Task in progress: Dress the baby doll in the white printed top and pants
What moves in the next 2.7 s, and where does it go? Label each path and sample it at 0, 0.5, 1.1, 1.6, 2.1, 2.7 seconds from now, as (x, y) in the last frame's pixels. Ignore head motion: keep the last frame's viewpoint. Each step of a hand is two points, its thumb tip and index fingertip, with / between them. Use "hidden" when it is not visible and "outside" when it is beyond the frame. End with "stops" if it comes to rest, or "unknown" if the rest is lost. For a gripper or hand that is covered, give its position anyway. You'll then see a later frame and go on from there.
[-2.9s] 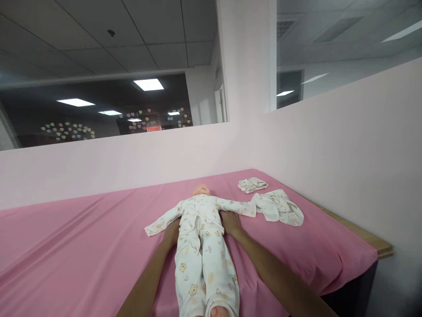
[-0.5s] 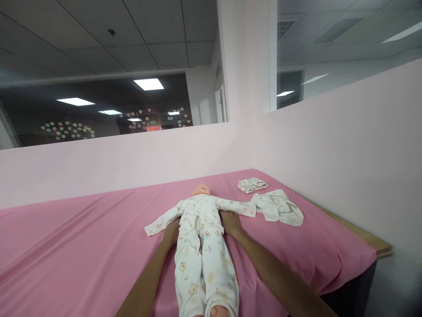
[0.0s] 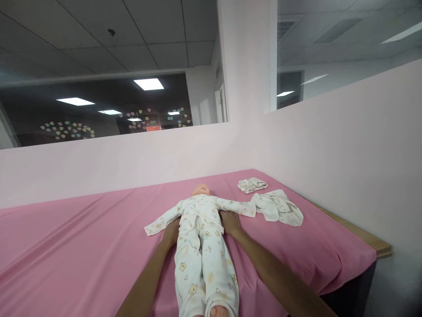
right hand: (219, 217)/(219, 218) (220, 217)/(219, 217) (219, 218)/(219, 216) (220, 218)/(220, 214) (223, 215)/(225, 212) (224, 215)/(228, 210)

